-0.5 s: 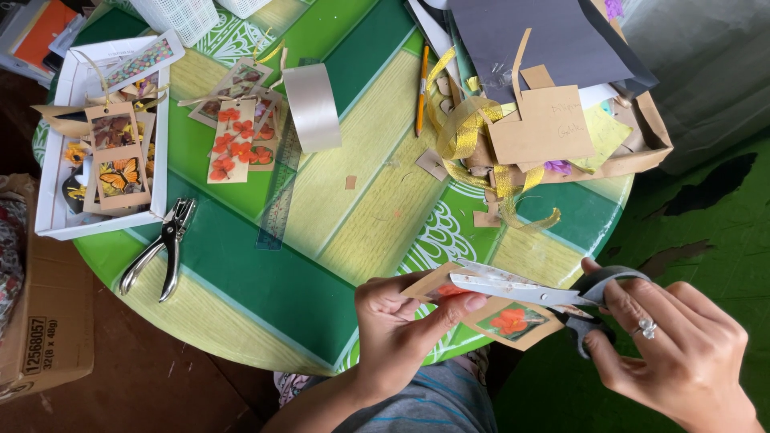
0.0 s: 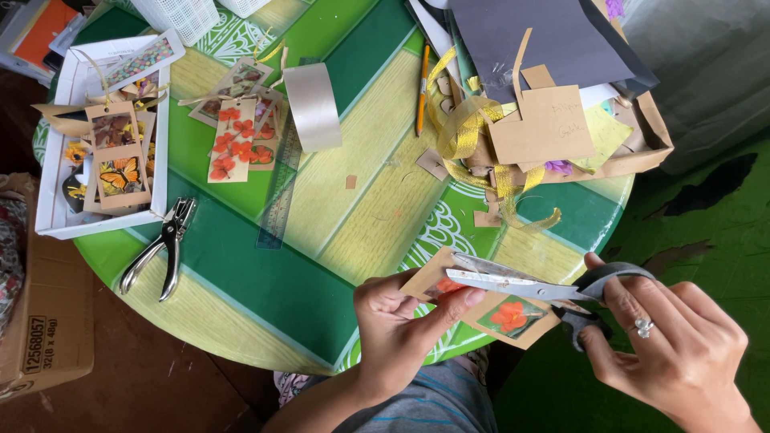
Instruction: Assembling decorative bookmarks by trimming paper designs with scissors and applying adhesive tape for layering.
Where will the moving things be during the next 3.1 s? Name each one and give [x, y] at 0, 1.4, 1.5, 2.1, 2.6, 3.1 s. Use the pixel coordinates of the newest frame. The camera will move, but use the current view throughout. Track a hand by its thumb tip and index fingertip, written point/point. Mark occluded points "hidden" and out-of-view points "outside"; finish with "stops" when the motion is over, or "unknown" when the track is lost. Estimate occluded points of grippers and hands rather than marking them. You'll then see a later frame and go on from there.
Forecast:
black-handled scissors: [553, 293] [462, 259] stops
kraft bookmark with two orange flower windows: [484, 301] [427, 338] [430, 339] [437, 345] [443, 351] [443, 350]
left hand: [475, 293]/[472, 289] [454, 299]/[441, 318] [459, 300]/[434, 321] [468, 305]/[456, 327] [477, 313]/[477, 324] [474, 311]/[476, 322]
right hand: [588, 312]/[604, 293] [497, 268]/[496, 255] [502, 311]/[505, 296] [495, 322]/[488, 307] [501, 288]/[499, 285] [506, 280]/[505, 283]

